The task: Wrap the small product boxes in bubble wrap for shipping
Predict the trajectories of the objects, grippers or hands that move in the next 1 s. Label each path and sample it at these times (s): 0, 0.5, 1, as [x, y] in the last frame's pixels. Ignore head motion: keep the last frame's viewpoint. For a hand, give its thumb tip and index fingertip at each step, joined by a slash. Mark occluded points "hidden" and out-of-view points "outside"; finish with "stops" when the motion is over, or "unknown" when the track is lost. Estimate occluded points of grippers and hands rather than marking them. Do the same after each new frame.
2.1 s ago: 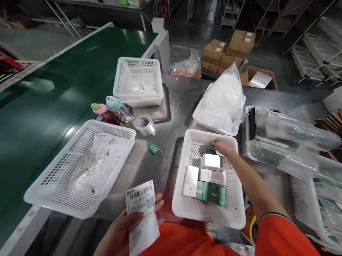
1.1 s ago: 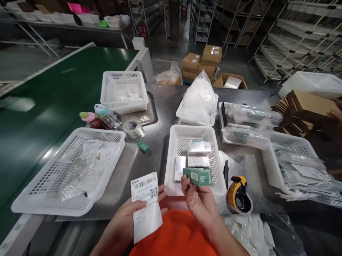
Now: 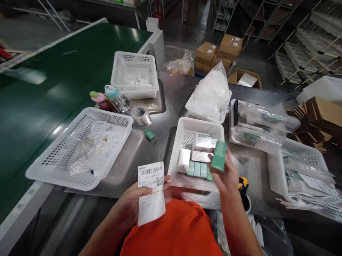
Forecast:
white shipping label: [151, 192] [146, 183] [168, 158]
long green product box: [219, 156] [204, 134] [205, 134]
left hand: [155, 189]/[161, 172] [147, 178]/[156, 166] [173, 153]/[173, 151]
right hand: [222, 152]/[222, 145] [206, 132]/[203, 129] [211, 131]/[210, 128]

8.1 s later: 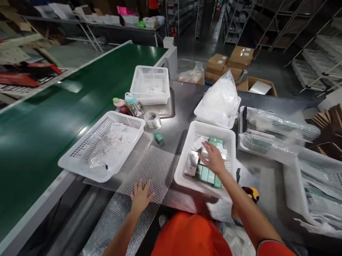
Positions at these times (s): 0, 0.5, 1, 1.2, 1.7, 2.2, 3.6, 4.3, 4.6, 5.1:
bubble wrap sheet: [144, 185] [144, 184] [135, 196] [133, 201] [133, 200] [134, 193] [126, 199] [130, 196] stops
silver-white product box: [219, 152] [212, 144] [151, 156] [149, 160] [146, 163] [146, 167] [146, 167] [145, 168] [143, 169] [148, 160]
left hand: [151, 192]/[149, 181] [152, 193]/[150, 177] [155, 194]/[151, 177] [155, 193]/[151, 176] [155, 194]/[151, 177] [148, 172]/[150, 172] [144, 179]/[146, 179] unknown
right hand: [198, 157]/[200, 145] [213, 151]/[215, 140] [154, 164]/[159, 153] [154, 167]/[158, 157] [152, 169]/[157, 158] [167, 151]/[170, 148] [167, 152]/[169, 150] [152, 188]/[148, 179] [151, 174]/[153, 166] [154, 169]/[157, 159]

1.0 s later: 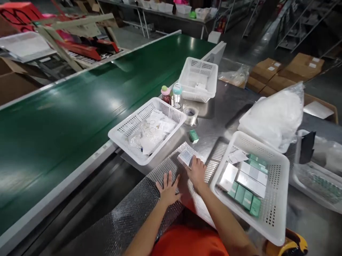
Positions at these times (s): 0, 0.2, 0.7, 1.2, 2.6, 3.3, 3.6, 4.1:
silver-white product box: [188, 156] [185, 159] [182, 162] [182, 167] [182, 167] [179, 166] [178, 167] [182, 159]
left hand: [179, 194]/[178, 175] [180, 193]/[178, 174] [180, 194]/[178, 175] [179, 171]/[180, 171] [175, 177]/[175, 177] unknown
right hand: [188, 165]/[194, 155] [186, 168]/[191, 158] [183, 169]/[190, 159] [200, 155]/[203, 152] [201, 156]/[202, 155] [180, 188]/[177, 177] [183, 175]/[185, 166] [185, 169]/[189, 159]

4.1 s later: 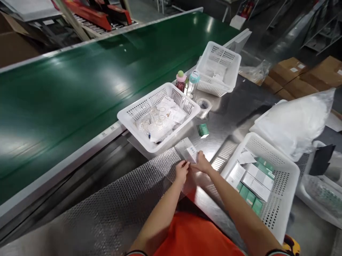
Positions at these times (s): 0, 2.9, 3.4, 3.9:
bubble wrap sheet: [163, 178] [173, 174] stops
silver-white product box: [191, 153] [193, 159] stops
small green product box: [258, 207] [256, 206] [273, 213] [184, 186]
left hand: [192, 160]/[190, 162] [242, 191]/[243, 187] [271, 202]/[254, 192] [183, 172]/[177, 175]
right hand: [192, 164]/[196, 154] [251, 214]/[254, 201] [264, 215]/[263, 206] [260, 170]/[259, 167]

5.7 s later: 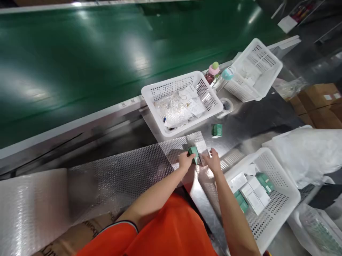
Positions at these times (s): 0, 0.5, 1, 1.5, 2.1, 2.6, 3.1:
bubble wrap sheet: [163, 162] [165, 161] [159, 163] [155, 163] [169, 160] [161, 165] [158, 164]
silver-white product box: [201, 149] [201, 147] [192, 150] [184, 152] [201, 157] [192, 152] [188, 152]
small green product box: hidden [195, 156] [183, 155] hidden hidden [199, 154] [197, 155]
right hand: [202, 154]/[206, 151] [198, 157]/[206, 152] [189, 160]/[195, 156] [180, 165]/[181, 159] [200, 159]/[205, 151] [188, 161]/[202, 153] [189, 160]/[200, 153]

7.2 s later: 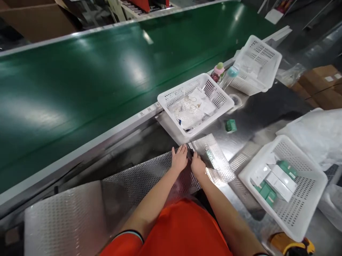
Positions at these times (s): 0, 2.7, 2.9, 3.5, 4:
bubble wrap sheet: [190, 165] [221, 161] [220, 163] [215, 162] [216, 162]
silver-white product box: [218, 156] [228, 158] [227, 162] [221, 162] [221, 162]
small green product box: [212, 156] [226, 160] [222, 163] [218, 164] [221, 166]
yellow tape dispenser: [291, 246] [291, 246] [291, 246] outside [264, 235]
black utility knife: [190, 154] [266, 235] stops
left hand: [186, 157]/[188, 147] [222, 163]/[226, 154] [216, 167]/[222, 158] [214, 168]/[217, 160] [215, 167]/[219, 162]

